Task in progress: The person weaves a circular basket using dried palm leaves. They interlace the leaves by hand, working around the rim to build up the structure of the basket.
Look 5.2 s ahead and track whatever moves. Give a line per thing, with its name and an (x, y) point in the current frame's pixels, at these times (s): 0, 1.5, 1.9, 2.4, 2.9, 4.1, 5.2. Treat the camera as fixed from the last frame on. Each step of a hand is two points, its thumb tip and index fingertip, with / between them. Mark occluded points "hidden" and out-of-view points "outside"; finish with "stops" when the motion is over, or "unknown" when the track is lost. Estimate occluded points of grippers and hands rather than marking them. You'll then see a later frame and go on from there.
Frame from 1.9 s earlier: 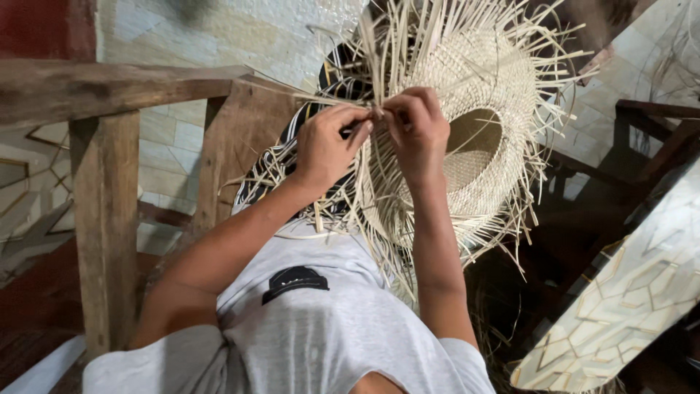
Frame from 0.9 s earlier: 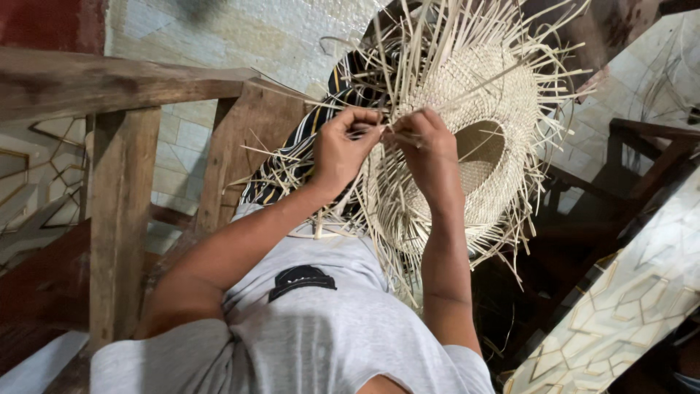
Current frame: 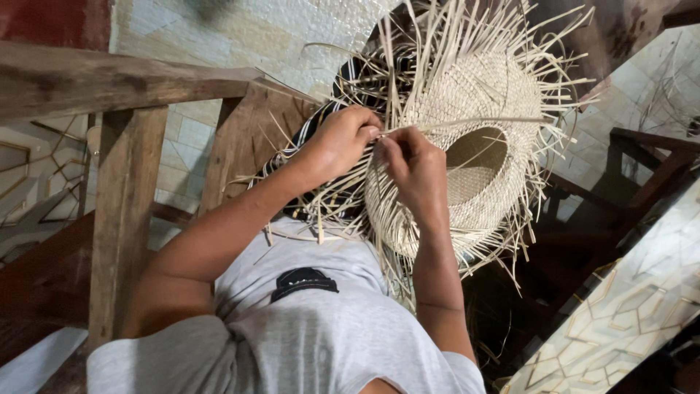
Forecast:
left hand: (377, 133)/(380, 135) (385, 130)/(392, 121) (388, 125)/(387, 125) (389, 129)/(388, 125) (390, 132)/(390, 125) (377, 134)/(377, 134) (376, 134)/(378, 129)
right hand: (379, 145)/(383, 148) (395, 118)/(400, 115) (399, 134)/(389, 140) (397, 133)/(402, 134) (399, 139)/(398, 127) (400, 122)/(381, 148) (386, 135)/(392, 135)

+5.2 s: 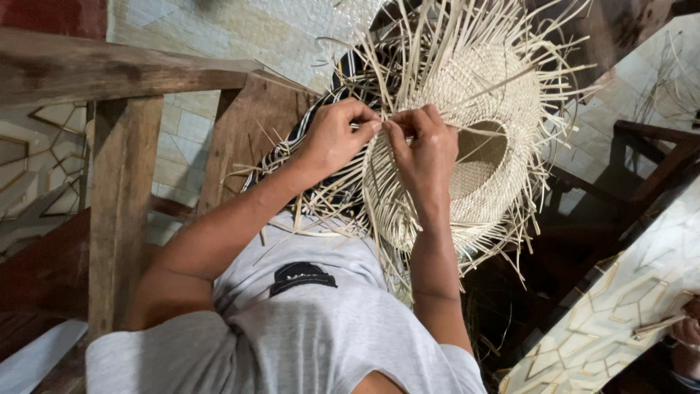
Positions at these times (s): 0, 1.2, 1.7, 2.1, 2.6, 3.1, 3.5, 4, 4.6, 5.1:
left hand: (377, 125)/(379, 120) (383, 123)/(386, 120) (386, 122)/(387, 116) (386, 120)/(386, 121) (394, 120)/(388, 127) (391, 124)/(385, 111) (386, 124)/(381, 125) (383, 121)/(378, 122) stops
right hand: (386, 126)/(393, 126) (392, 133)/(383, 129) (392, 125)/(389, 127) (405, 116)/(396, 110) (393, 143)/(397, 144) (402, 129)/(400, 127) (347, 154)/(338, 135) (375, 133)/(384, 139) (414, 107)/(420, 105) (392, 123)/(389, 123)

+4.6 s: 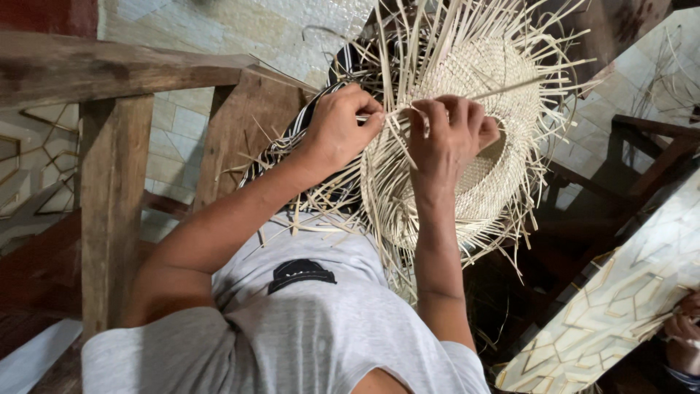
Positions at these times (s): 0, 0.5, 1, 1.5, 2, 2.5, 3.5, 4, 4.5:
left hand: (380, 118)/(380, 114) (377, 119)/(382, 116) (380, 113)/(385, 110) (389, 113)/(390, 114) (394, 112)/(391, 116) (399, 121)/(391, 113) (383, 115)/(380, 117) (387, 115)/(382, 111) (379, 114)/(378, 112)
right hand: (412, 104)/(418, 103) (389, 121)/(386, 120) (401, 112)/(391, 110) (398, 131)/(387, 131) (399, 120)/(402, 118) (399, 122)/(397, 108) (369, 133)/(384, 135) (394, 114)/(400, 115) (401, 123)/(395, 101)

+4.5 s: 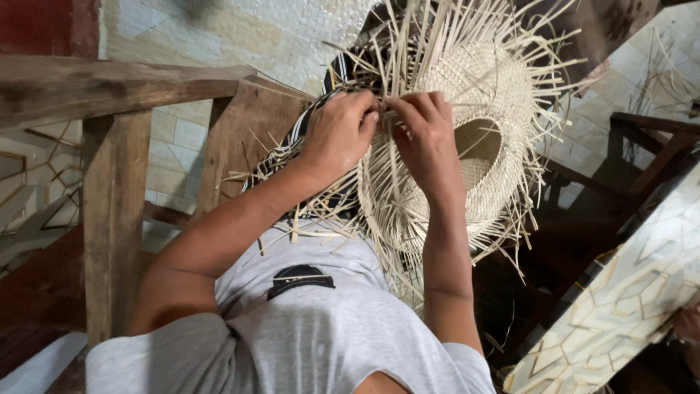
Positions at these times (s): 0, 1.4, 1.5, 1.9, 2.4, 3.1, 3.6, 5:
woven palm leaf basket: (454, 143) (454, 139) (455, 141) (455, 141) (456, 142) (458, 142) (456, 144) (420, 136)
left hand: (373, 119)/(372, 116) (388, 110)/(386, 107) (388, 115)/(385, 110) (383, 111)/(381, 121) (392, 116)/(387, 105) (389, 116)/(388, 102) (386, 118)/(380, 118) (328, 111)/(321, 113)
right hand: (395, 127)/(387, 105) (401, 108)/(397, 107) (392, 95)/(392, 94) (395, 129)/(395, 122) (394, 121)/(395, 104) (392, 121)/(398, 116) (318, 161)/(321, 159) (327, 131)/(342, 129)

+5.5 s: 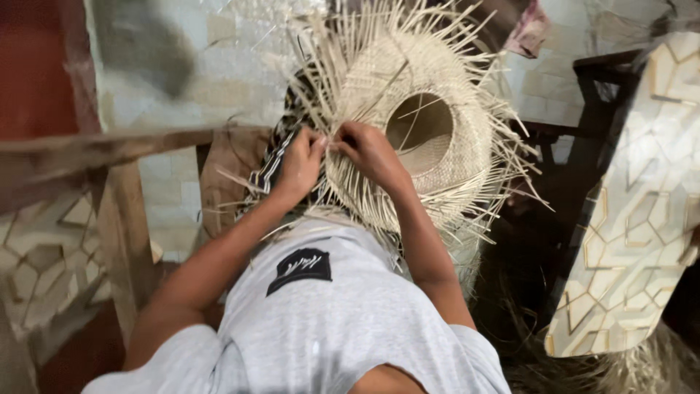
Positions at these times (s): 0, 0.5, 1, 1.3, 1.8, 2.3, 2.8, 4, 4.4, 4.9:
woven palm leaf basket: (407, 129) (432, 132) stops
left hand: (321, 138)/(319, 142) (354, 117)/(359, 114) (357, 115)/(356, 118) (355, 120)/(361, 115) (362, 108)/(366, 104) (362, 110)/(370, 103) (370, 111)/(367, 109) (373, 111)/(363, 115) (365, 121)/(365, 117) (367, 111)/(366, 109)
right hand: (333, 146)/(337, 140) (366, 117)/(372, 115) (388, 105)/(389, 86) (363, 112)/(371, 95) (366, 128)/(364, 123) (366, 108)/(376, 110) (377, 95)/(381, 94) (340, 138)/(330, 129) (354, 128)/(372, 127) (386, 103)/(391, 104)

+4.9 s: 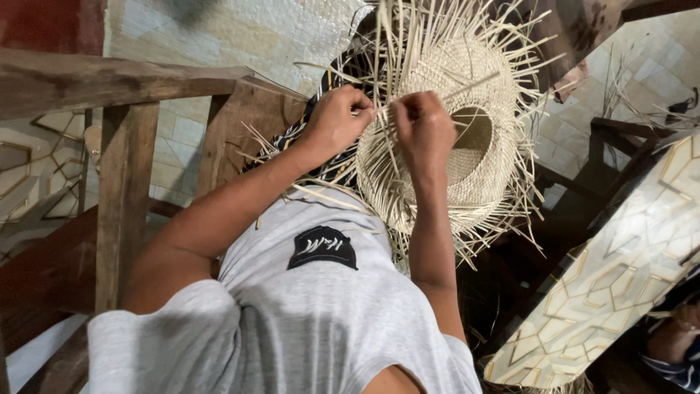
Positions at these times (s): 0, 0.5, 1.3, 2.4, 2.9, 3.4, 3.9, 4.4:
left hand: (373, 113)/(372, 110) (370, 109)/(377, 104) (372, 106)/(381, 100) (385, 102)/(381, 100) (380, 104)/(375, 98) (371, 104)/(371, 112) (378, 103)/(379, 102) (379, 105)/(376, 104)
right hand: (393, 107)/(399, 108) (378, 118)/(374, 114) (384, 94)/(391, 92) (391, 119)/(383, 118) (373, 109)/(373, 114) (361, 125)/(357, 117) (381, 112)/(385, 114) (409, 95)/(420, 96)

